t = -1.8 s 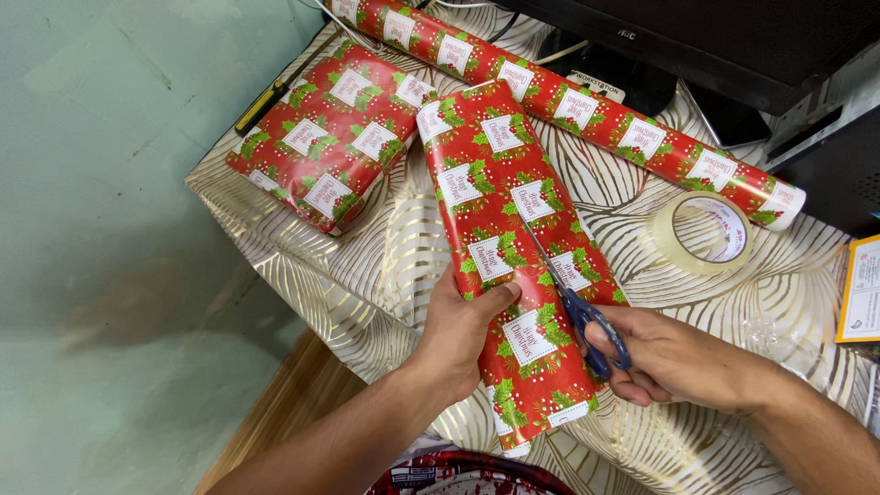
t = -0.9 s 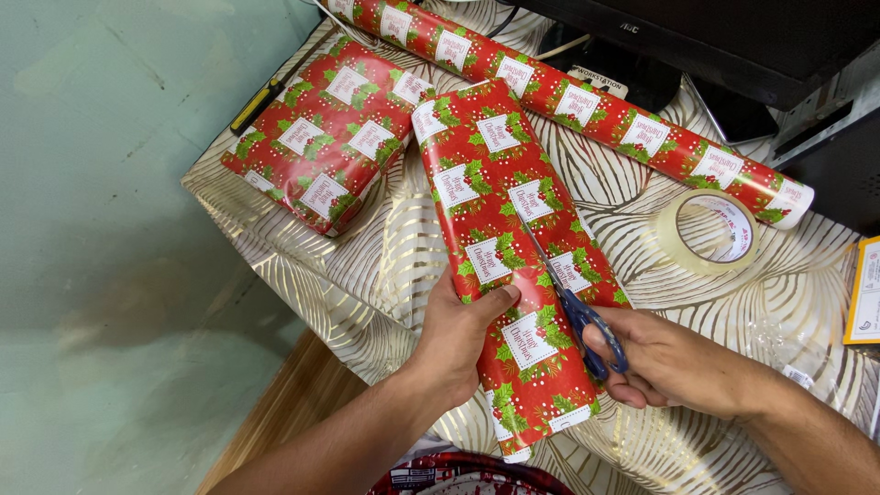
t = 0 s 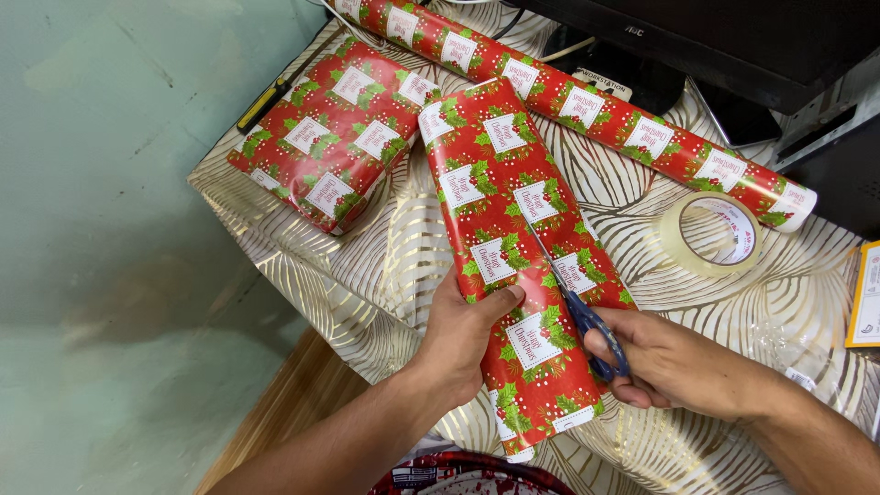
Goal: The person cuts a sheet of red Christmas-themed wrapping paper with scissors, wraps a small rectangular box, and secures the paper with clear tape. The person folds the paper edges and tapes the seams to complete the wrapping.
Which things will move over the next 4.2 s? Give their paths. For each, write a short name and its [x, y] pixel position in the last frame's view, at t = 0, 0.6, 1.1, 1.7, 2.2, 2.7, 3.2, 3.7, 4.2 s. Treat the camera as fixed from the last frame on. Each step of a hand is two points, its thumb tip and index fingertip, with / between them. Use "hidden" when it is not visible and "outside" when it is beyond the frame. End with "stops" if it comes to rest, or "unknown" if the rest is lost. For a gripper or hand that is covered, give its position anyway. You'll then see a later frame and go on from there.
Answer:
blue-handled scissors: [573, 305] [574, 303] [574, 303] [573, 302] [573, 300] [571, 298] [571, 296] [566, 284] [567, 283]
right hand: [584, 333]/[585, 362] [579, 329]/[580, 355] [584, 332]/[585, 364] [575, 330]/[578, 357] [575, 328]/[582, 359] [572, 326]/[582, 358] [577, 330]/[579, 356] [574, 317]/[582, 347] [574, 317]/[583, 347]

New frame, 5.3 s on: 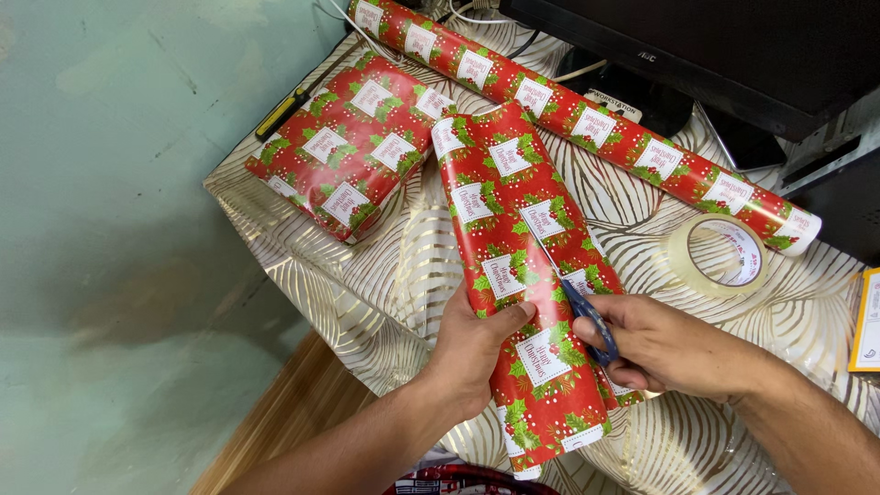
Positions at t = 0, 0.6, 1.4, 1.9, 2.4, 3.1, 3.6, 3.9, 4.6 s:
blue-handled scissors: [572, 293] [570, 290] [566, 285] [568, 282] [567, 284] [570, 286] [563, 286] [560, 284] [553, 275]
red Christmas wrapping paper sheet: [528, 276] [529, 277] [530, 278] [531, 277] [532, 277] [556, 251] [554, 255] [553, 254] [549, 249]
left hand: [530, 305]/[515, 268] [530, 306]/[514, 270] [529, 306]/[516, 268] [529, 306]/[514, 269] [530, 307]/[514, 265] [483, 226]/[472, 213] [486, 232]/[480, 209] [480, 225]/[478, 215] [488, 239]/[481, 216]
right hand: [577, 319]/[580, 352] [574, 314]/[576, 349] [569, 311]/[586, 344] [576, 307]/[586, 339] [571, 313]/[581, 342] [573, 316]/[591, 348] [574, 306]/[578, 341] [570, 307]/[574, 339] [567, 297]/[570, 330]

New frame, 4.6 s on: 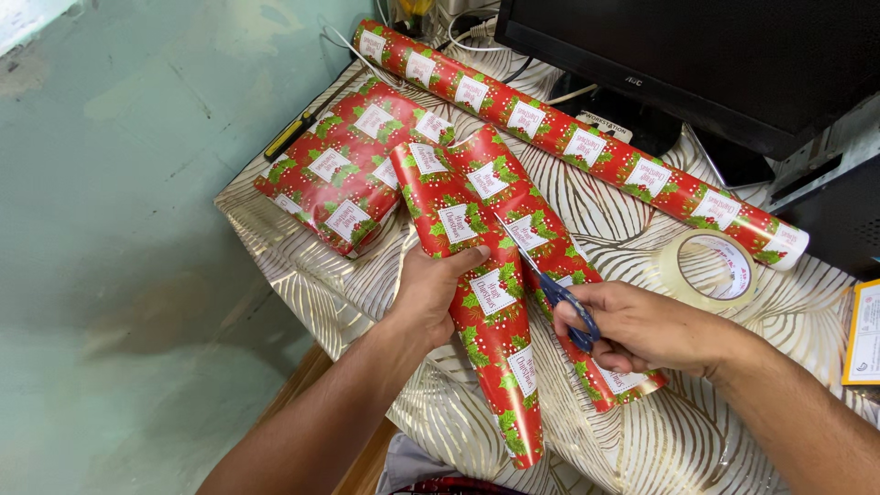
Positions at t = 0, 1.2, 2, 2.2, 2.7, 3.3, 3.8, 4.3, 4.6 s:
blue-handled scissors: [549, 286] [575, 307] [592, 304] [589, 298] [586, 290] [586, 280] stops
red Christmas wrapping paper sheet: [545, 261] [583, 277] [601, 271] [600, 266] [594, 264] stops
left hand: [487, 251]/[480, 231] [519, 266]/[527, 251] [532, 257]/[545, 244] [530, 251]/[546, 241] [527, 243]/[544, 239] stops
right hand: [562, 306]/[566, 339] [590, 333]/[582, 366] [603, 336]/[590, 365] [598, 331]/[583, 355] [587, 321]/[593, 349] [592, 311]/[589, 340] [587, 311]/[591, 339] [587, 309]/[601, 337] [583, 312]/[600, 340]

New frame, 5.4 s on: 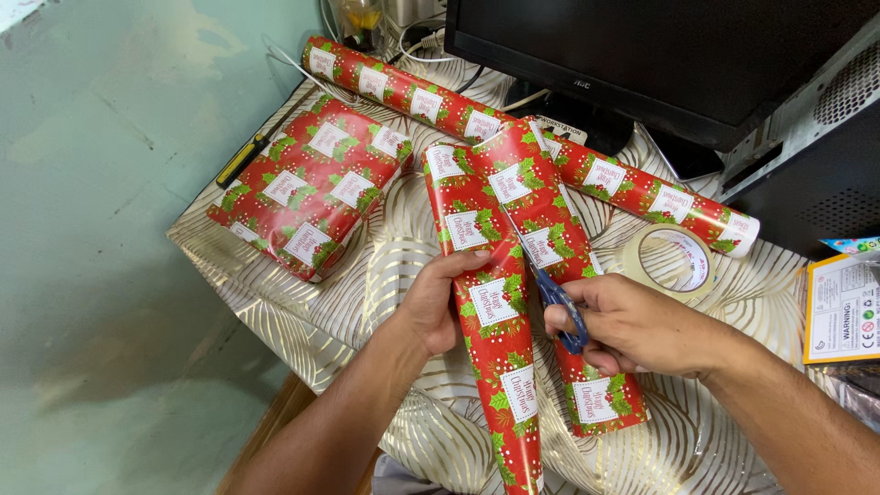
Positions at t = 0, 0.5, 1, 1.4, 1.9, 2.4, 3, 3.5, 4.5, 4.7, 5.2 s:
blue-handled scissors: [545, 282] [544, 281] [549, 268] [540, 273] [536, 265] [524, 239] [518, 240] [516, 240] [513, 240] [511, 236] [511, 232]
red Christmas wrapping paper sheet: [557, 263] [556, 263] [556, 256] [548, 258] [547, 256] [541, 244] [538, 241] stops
left hand: [483, 254]/[503, 249] [483, 253]/[504, 247] [459, 215]/[479, 216] [461, 208]/[458, 196] [484, 210]/[466, 183] [482, 210]/[466, 181] [475, 204]/[457, 181] [476, 207]/[454, 179] [475, 208]/[454, 180] [478, 209]/[457, 184] [470, 200]/[458, 180]
right hand: [545, 306]/[560, 340] [546, 309]/[564, 337] [552, 299]/[565, 325] [542, 303]/[553, 326] [541, 291]/[547, 321] [540, 272]/[531, 294] [527, 266]/[540, 293] [524, 270]/[537, 296] [520, 270]/[533, 296] [519, 260]/[527, 291] [518, 261]/[532, 288]

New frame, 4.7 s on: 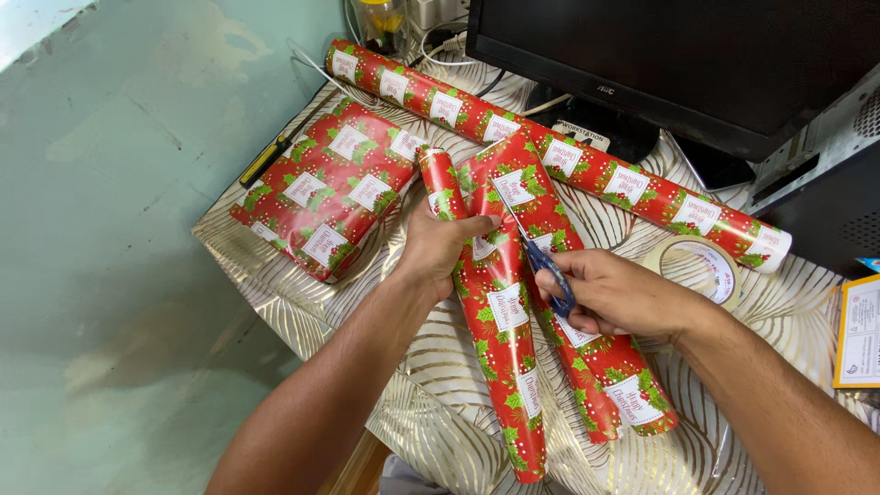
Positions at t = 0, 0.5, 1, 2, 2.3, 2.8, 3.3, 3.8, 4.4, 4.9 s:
blue-handled scissors: [531, 249] [530, 245] [530, 241] [528, 231] [527, 230] [523, 224] [520, 217] [517, 215] [623, 201] [724, 233]
red Christmas wrapping paper sheet: [557, 250] [556, 248] [554, 244] [563, 304] [563, 303] [563, 302] [564, 298] [570, 291] stops
narrow curled strip of red wrapping paper: hidden hidden hidden hidden hidden hidden [489, 318] [489, 319] [430, 270] [444, 253]
left hand: [497, 221]/[477, 195] [490, 211]/[478, 191] [494, 216]/[477, 193] [494, 217]/[473, 191] [494, 218]/[475, 194] [495, 217]/[475, 193] [494, 217]/[475, 193] [493, 217]/[475, 196] [450, 162]/[366, 90] [435, 134]/[407, 43]
right hand: [539, 274]/[546, 305] [538, 274]/[552, 302] [539, 262]/[549, 295] [532, 256]/[549, 285] [532, 250]/[547, 282] [526, 243]/[544, 275] [520, 232]/[537, 265] [515, 234]/[538, 262] [617, 234]/[630, 264] [729, 274]/[742, 280]

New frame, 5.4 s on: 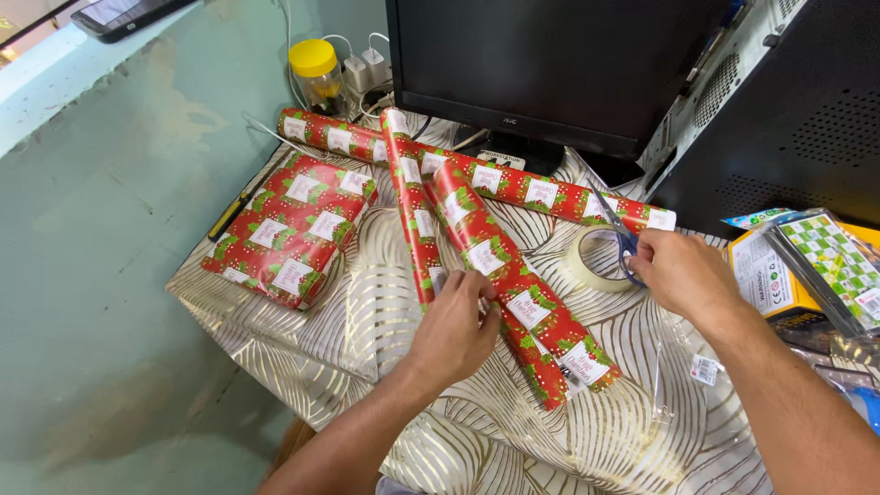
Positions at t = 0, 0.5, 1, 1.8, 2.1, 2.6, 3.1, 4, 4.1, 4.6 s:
blue-handled scissors: [619, 231] [633, 246] stops
red Christmas wrapping paper sheet: [510, 285] [505, 286] [522, 307] [517, 269] [513, 269] [522, 277] [536, 279] [586, 205] [622, 235] [578, 305]
small black-and-white checkered box: [569, 375] [569, 375] [508, 362] [509, 352] [519, 358] hidden hidden hidden hidden hidden
left hand: [493, 306]/[487, 289] [499, 314]/[467, 284] [498, 323]/[446, 241] [500, 307]/[487, 272] [513, 302]/[504, 277] [490, 278]/[520, 274] [532, 303]/[533, 280] [509, 306]/[511, 258] [514, 318]/[532, 270] [533, 356]/[552, 307]
right hand: [627, 261]/[644, 264] [524, 322]/[547, 253] [558, 336]/[548, 289] [595, 329]/[566, 315] [547, 351]/[555, 315] [555, 346]/[562, 310] [563, 350]/[564, 307] [584, 329]/[596, 289] [605, 325]/[604, 284] [632, 334]/[646, 302]

